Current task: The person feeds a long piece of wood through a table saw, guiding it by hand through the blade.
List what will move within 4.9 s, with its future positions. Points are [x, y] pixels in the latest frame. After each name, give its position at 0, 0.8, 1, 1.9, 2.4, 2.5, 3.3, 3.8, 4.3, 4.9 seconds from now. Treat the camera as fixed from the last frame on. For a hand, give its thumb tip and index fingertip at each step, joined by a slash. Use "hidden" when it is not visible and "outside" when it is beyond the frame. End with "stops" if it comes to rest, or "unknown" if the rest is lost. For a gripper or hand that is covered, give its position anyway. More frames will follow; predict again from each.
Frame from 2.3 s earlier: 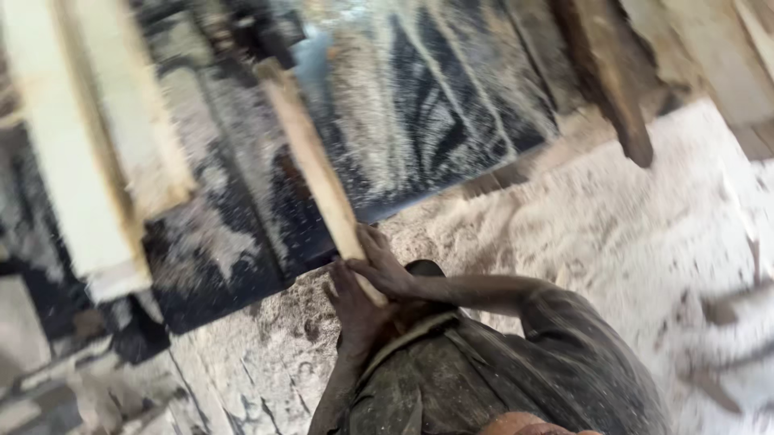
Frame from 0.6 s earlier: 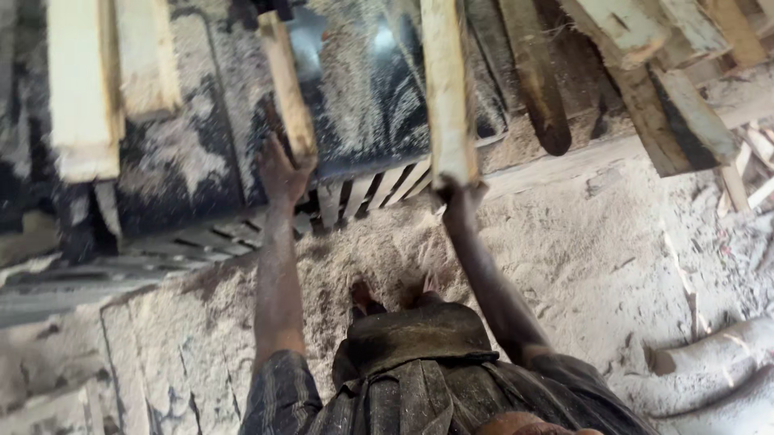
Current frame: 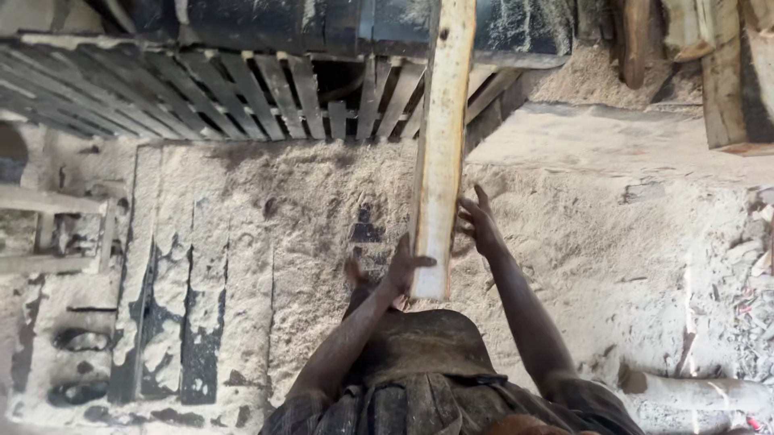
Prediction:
long pale speckled plank: [444, 139] [382, 293] [378, 292] [376, 257] [373, 224] [373, 215] [371, 132] [377, 70] [374, 13] outside
dark brown wooden slat: [634, 39] [634, 39] [634, 39] [634, 39] [634, 39] [634, 39] [634, 39] [634, 39] [634, 39] outside
left hand: [433, 261]/[426, 229] outside outside outside/[379, 412] [372, 396]/[375, 373] [371, 385]/[376, 360] [374, 304]/[380, 286] [380, 238]/[379, 220] [368, 168]/[371, 163] [386, 78]/[343, 23]
right hand: [461, 199]/[477, 183] [372, 395]/[401, 345] [367, 384]/[401, 334] [359, 307]/[405, 258] [354, 267]/[400, 220] [354, 258]/[399, 212] [357, 164]/[395, 127] [361, 102]/[399, 71] [372, 63]/[396, 50] [589, 50]/[666, 15]

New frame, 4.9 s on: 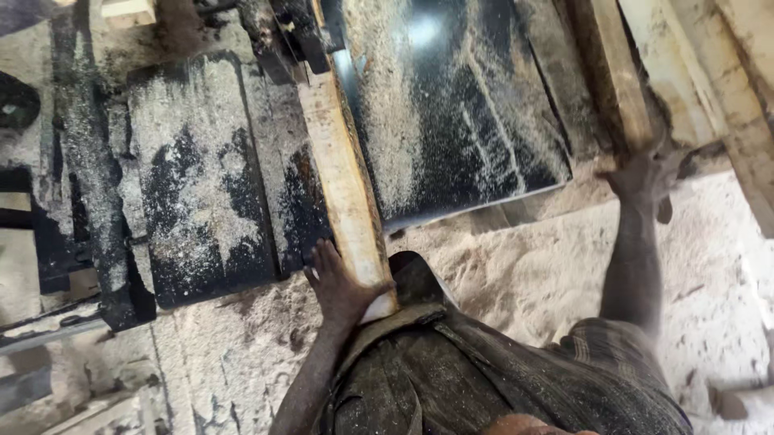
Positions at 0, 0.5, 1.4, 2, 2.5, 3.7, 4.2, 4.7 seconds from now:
long pale speckled plank: [340, 175] [340, 151] hidden hidden hidden [480, 117] [480, 117] [475, 153]
dark brown wooden slat: [623, 79] [589, 75] [440, 261] [401, 330] [392, 302] [365, 172] [354, 147] [334, 139]
left hand: [391, 286]/[323, 243] [377, 235]/[313, 195] outside outside outside [397, 366]/[374, 335] [371, 297]/[357, 277] [360, 276]/[342, 263]
right hand: [593, 165]/[674, 123] [597, 185]/[608, 170] [476, 384]/[447, 370] outside outside/[418, 426] [367, 233]/[369, 221] [387, 206]/[395, 175] [492, 233]/[493, 199]

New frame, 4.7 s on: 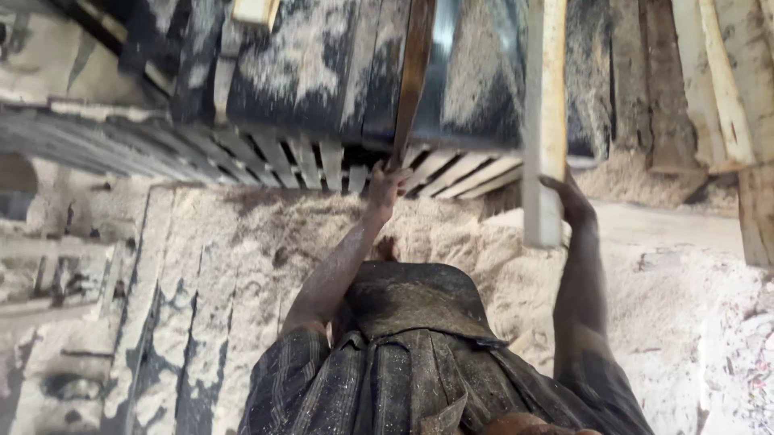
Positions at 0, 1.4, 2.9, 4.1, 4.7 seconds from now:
long pale speckled plank: [545, 121] [389, 367] [392, 283] [402, 201] [412, 156]
left hand: [410, 171]/[392, 162] outside outside/[381, 426] [394, 377]/[394, 346] [394, 315]/[398, 291]
right hand: [541, 180]/[551, 157] outside outside/[406, 376] [376, 277]/[421, 228] [386, 211]/[428, 177]

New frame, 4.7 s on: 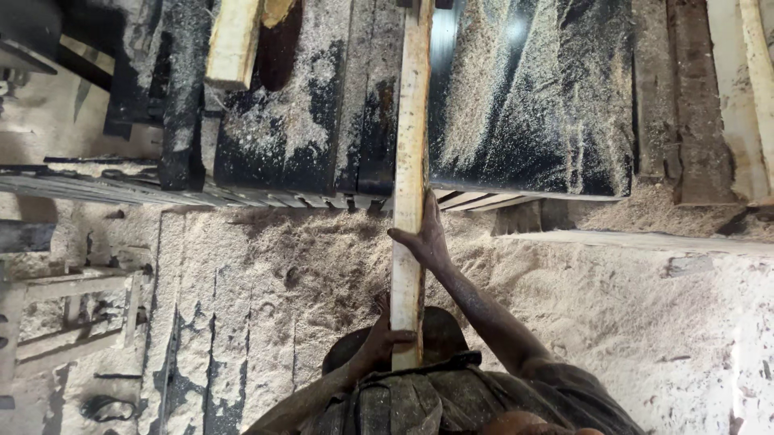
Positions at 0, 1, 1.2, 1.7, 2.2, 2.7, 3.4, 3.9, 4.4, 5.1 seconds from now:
long pale speckled plank: [411, 163] [354, 103] [352, 85] [562, 156] stops
curved pale plank with bark edge: [758, 73] [725, 68] [677, 63] [530, 190] [426, 322] [389, 356] [394, 275] [404, 201] [404, 127] [398, 57]
left hand: [411, 337]/[412, 308] [393, 182]/[351, 128] [387, 149]/[341, 101] [468, 270]/[436, 224] outside outside outside/[397, 419] [392, 366]/[402, 359] [399, 277]/[401, 244] [369, 167]/[377, 147]
right hand: [389, 230]/[431, 186] [688, 117]/outside [655, 122]/[727, 92] [479, 267]/[525, 234] outside/[456, 405] outside/[422, 422] outside/[423, 377] [389, 343]/[426, 290] [415, 275]/[431, 216] [437, 62]/[431, 65]

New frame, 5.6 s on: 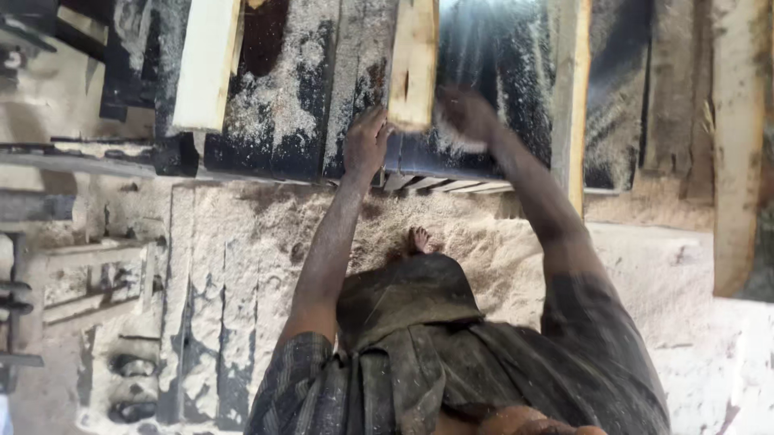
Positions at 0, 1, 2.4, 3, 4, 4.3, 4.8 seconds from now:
long pale speckled plank: [571, 109] [424, 241] [390, 299] [388, 260] [397, 153] [401, 113] [398, 78]
curved pale plank with bark edge: [414, 60] hidden hidden [551, 64] stops
left hand: [388, 133]/[386, 116] outside/[408, 406] outside outside/[380, 431] [387, 320]/[393, 306] [402, 275]/[367, 220] [390, 161]/[363, 112]
right hand: [441, 119]/[433, 105] [400, 384]/[426, 343] outside [363, 431]/[395, 373] [373, 266]/[399, 236] [384, 230]/[401, 194] [377, 150]/[388, 102]

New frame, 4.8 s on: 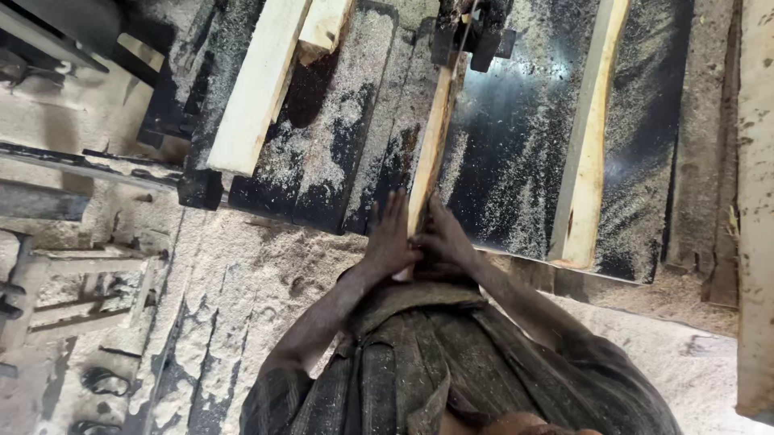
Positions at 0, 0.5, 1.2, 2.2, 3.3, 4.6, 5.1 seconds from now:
long pale speckled plank: [432, 139] [420, 121] hidden hidden hidden hidden hidden
curved pale plank with bark edge: [589, 133] [569, 111] [435, 312] [390, 353] [407, 194] [401, 192] hidden
thick yellowish slab with dark bark: hidden hidden hidden hidden hidden [748, 380] [620, 283]
left hand: [423, 245]/[401, 194] [416, 188]/[400, 134] outside/[406, 399] outside [400, 335]/[369, 278] [397, 268]/[364, 217] [546, 330]/[528, 286]
right hand: [412, 237]/[428, 188] [514, 148]/[576, 116] [395, 406]/[444, 367] outside [378, 273]/[409, 242] outside [599, 341]/[608, 342]

